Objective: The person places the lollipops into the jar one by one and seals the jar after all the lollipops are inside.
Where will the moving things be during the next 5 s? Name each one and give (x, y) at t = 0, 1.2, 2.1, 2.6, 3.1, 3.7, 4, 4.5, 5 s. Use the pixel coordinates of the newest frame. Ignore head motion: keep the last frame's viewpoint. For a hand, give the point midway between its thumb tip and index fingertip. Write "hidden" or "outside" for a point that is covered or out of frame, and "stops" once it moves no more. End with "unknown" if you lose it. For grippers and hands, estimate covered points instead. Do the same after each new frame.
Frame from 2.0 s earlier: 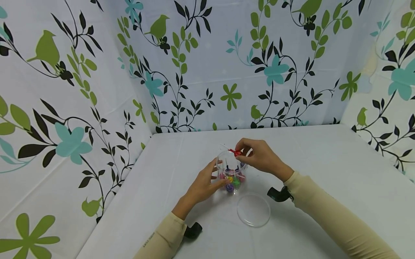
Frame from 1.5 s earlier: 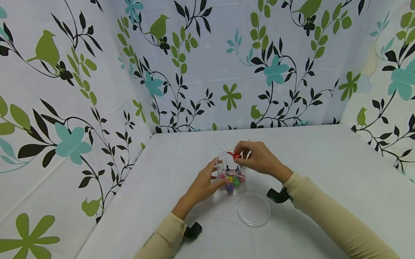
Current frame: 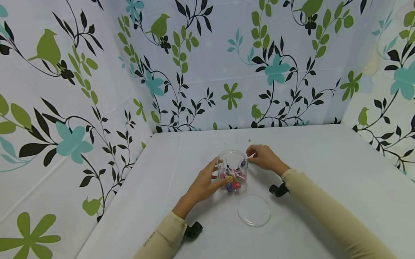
purple lollipop: (243, 164) (247, 161) (249, 159) (248, 154) (248, 146) (245, 143) (236, 147) (229, 154) hidden
right hand: (243, 157) (238, 163) (240, 164) (242, 158) (243, 150) (239, 147) (231, 151) (224, 158) (225, 156)

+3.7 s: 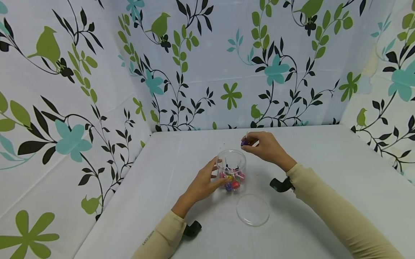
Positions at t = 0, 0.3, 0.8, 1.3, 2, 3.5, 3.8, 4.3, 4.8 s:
purple lollipop: (244, 142) (236, 147) (229, 153) hidden hidden hidden hidden hidden hidden
clear round plastic lid: (253, 209) (253, 209) (253, 209) (253, 209) (253, 209) (253, 209) (253, 208) (255, 205) (264, 193)
right hand: (238, 147) (231, 150) (223, 157) (225, 155) (232, 155) (247, 205) (250, 211) (252, 205) (255, 194)

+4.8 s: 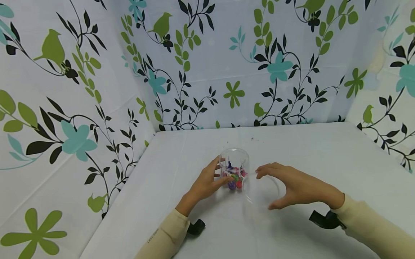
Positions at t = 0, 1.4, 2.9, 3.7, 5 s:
clear round plastic lid: (267, 192) (244, 159) (235, 155) (235, 158) (235, 159)
right hand: (258, 193) (239, 161) (232, 160) stops

